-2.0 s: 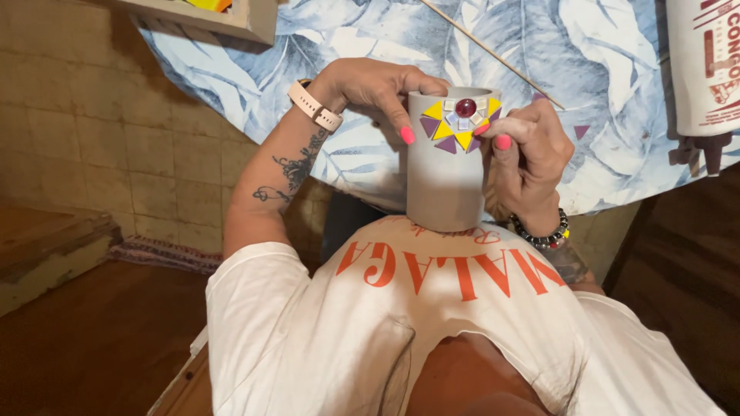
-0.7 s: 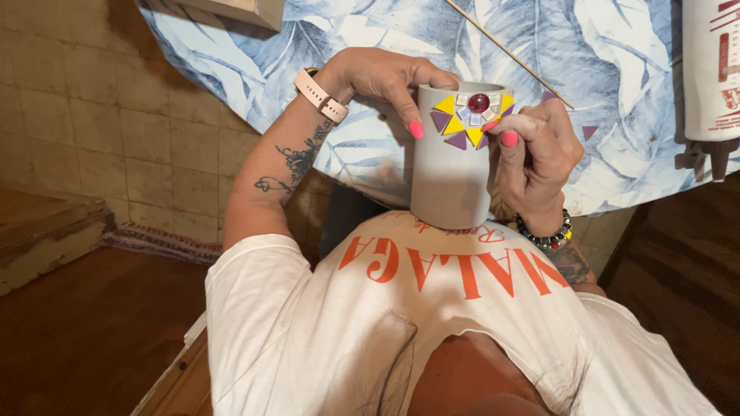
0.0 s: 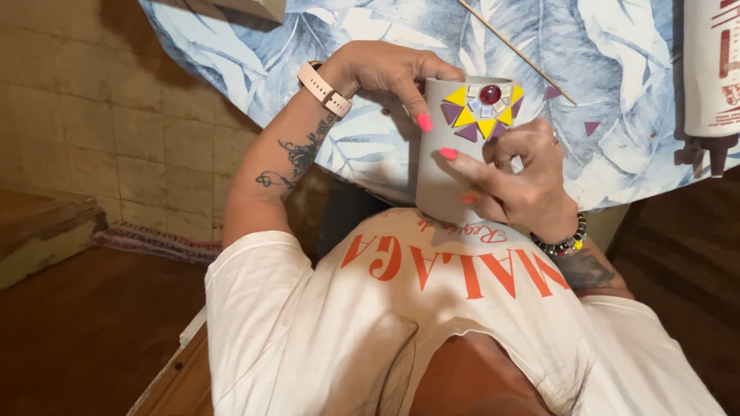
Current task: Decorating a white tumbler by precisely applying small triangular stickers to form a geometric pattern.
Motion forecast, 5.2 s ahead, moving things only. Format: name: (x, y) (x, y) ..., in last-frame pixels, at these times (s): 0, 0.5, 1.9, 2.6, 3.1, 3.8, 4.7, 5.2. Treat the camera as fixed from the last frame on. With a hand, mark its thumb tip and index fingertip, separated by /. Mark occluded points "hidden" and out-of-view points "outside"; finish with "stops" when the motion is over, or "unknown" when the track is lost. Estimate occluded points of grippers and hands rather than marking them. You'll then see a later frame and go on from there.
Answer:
white tumbler with yellow and purple mosaic: (462, 150) (463, 151) (464, 150) (465, 149) (461, 155) (463, 153) (485, 184) (483, 190)
left hand: (428, 128)/(456, 115) (428, 128)/(462, 118) (428, 129)/(459, 116) (431, 128)/(459, 116) (423, 134)/(458, 122) (423, 135)/(448, 122) (459, 164)/(489, 101) (454, 195)/(476, 141)
right hand: (469, 198)/(450, 158) (465, 189)/(459, 139) (468, 172)/(468, 130) (578, 164)/(587, 98) (495, 200)/(491, 146) (492, 178)/(490, 143) (463, 235)/(504, 163) (451, 234)/(516, 159)

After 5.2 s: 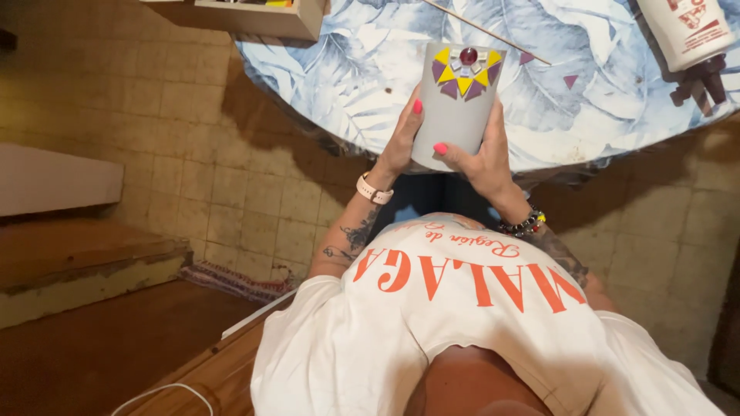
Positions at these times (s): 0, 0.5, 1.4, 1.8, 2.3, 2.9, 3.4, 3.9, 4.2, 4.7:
white tumbler with yellow and purple mosaic: (457, 107) (452, 99) (436, 88) (437, 88) (432, 84) (433, 88) (430, 90) (437, 91) (449, 88) (456, 88)
left hand: (428, 105)/(445, 69) (423, 107)/(431, 68) (414, 118)/(409, 69) (414, 119)/(415, 68) (424, 107)/(419, 45) (421, 112)/(417, 50) (418, 117)/(418, 57) (427, 136)/(414, 57) (439, 145)/(411, 51) (439, 154)/(414, 52)
right hand: (433, 147)/(483, 83) (437, 146)/(481, 74) (438, 133)/(477, 60) (438, 134)/(474, 63) (441, 138)/(473, 66) (437, 144)/(473, 67) (438, 145)/(471, 68) (442, 149)/(475, 69) (455, 148)/(472, 75) (470, 141)/(473, 75)

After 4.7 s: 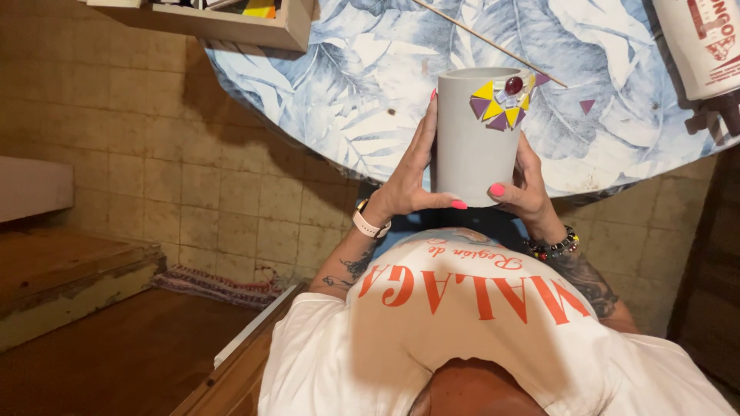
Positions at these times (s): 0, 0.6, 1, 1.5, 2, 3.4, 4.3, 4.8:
white tumbler with yellow and purple mosaic: (479, 138) (477, 140) (477, 139) (476, 139) (476, 139) (456, 139) stops
left hand: (463, 211)/(434, 98) (461, 211)/(434, 100) (461, 209)/(432, 101) (462, 210)/(433, 100) (460, 209)/(431, 100) (459, 189)/(425, 98) stops
right hand: (493, 193)/(493, 117) (489, 195)/(494, 117) (488, 193)/(495, 115) (488, 192)/(494, 113) (487, 191)/(494, 114) (471, 132)/(479, 130) (476, 136)/(483, 134) (479, 137)/(487, 136)

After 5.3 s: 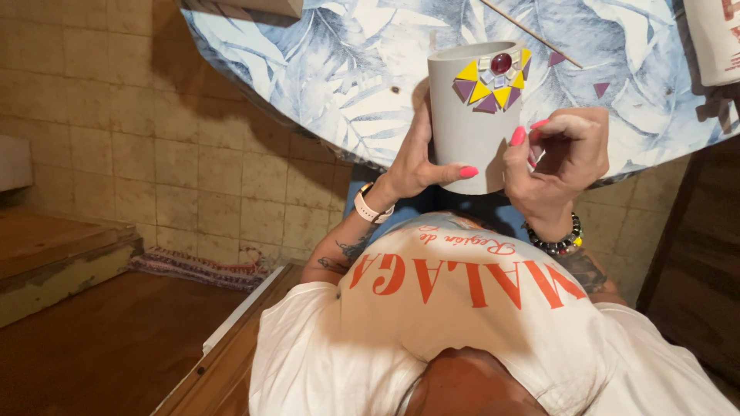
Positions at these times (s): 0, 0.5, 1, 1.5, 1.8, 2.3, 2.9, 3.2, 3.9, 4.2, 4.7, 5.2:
right hand: (525, 125)/(543, 136) (496, 115)/(510, 105) (542, 107)/(525, 91) (542, 107)/(508, 95) (541, 104)/(510, 92) (539, 101)/(510, 89) (558, 118)/(538, 106) (494, 140)/(514, 127) (499, 133)/(512, 122) (488, 141)/(492, 106) (449, 163)/(457, 88) (446, 163)/(460, 87)

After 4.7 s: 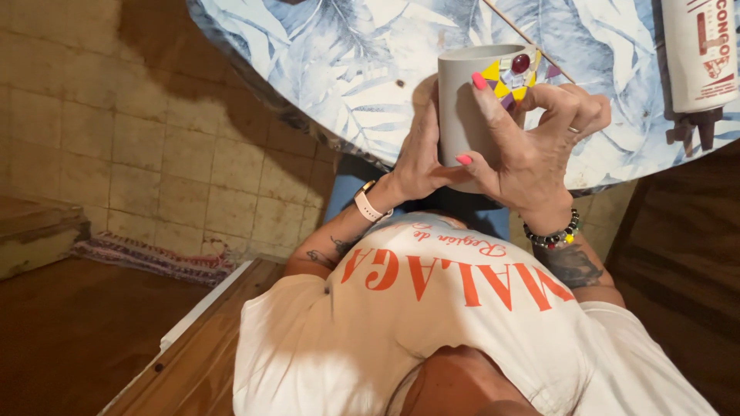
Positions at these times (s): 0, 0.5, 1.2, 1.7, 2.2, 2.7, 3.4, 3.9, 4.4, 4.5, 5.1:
white tumbler with yellow and purple mosaic: (481, 118) (481, 118) (491, 121) (499, 102) stops
left hand: (478, 170)/(447, 73) (476, 171)/(447, 74) (480, 183)/(410, 79) (450, 132)/(451, 121) (443, 140)/(440, 131) (442, 131)/(442, 128) (444, 132)/(441, 127) (440, 133)/(440, 128) (443, 133)/(441, 127) (445, 134)/(441, 125) (472, 141)/(436, 102)
right hand: (467, 159)/(477, 86) (464, 159)/(480, 85) (465, 173)/(574, 78) (502, 157)/(535, 42) (473, 128)/(481, 128) (474, 123)/(475, 126) (472, 125)/(475, 125) (472, 120)/(479, 126) (473, 120)/(479, 126) (472, 122)/(478, 126) (498, 152)/(543, 101)

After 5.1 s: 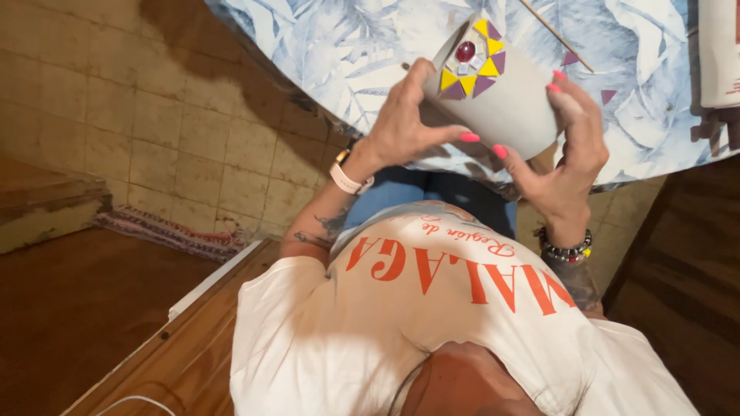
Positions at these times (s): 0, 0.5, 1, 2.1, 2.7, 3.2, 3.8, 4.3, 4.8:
white tumbler with yellow and purple mosaic: (497, 90) (508, 93) (528, 84) (515, 72) (513, 73) (516, 70) (519, 71) (530, 74) (529, 73)
left hand: (474, 130)/(439, 88) (484, 114)/(459, 42) (501, 95)/(502, 24) (495, 86)/(484, 19) (492, 88)/(485, 21) (499, 86)/(488, 18) (501, 90)/(491, 20) (506, 90)/(499, 21) (505, 88)/(498, 21)
right hand: (498, 143)/(549, 91) (534, 155)/(581, 108) outside outside outside/(656, 2) (637, 12)/(626, 20) (552, 74)/(560, 71) (575, 79)/(563, 68) (572, 76)/(562, 67)

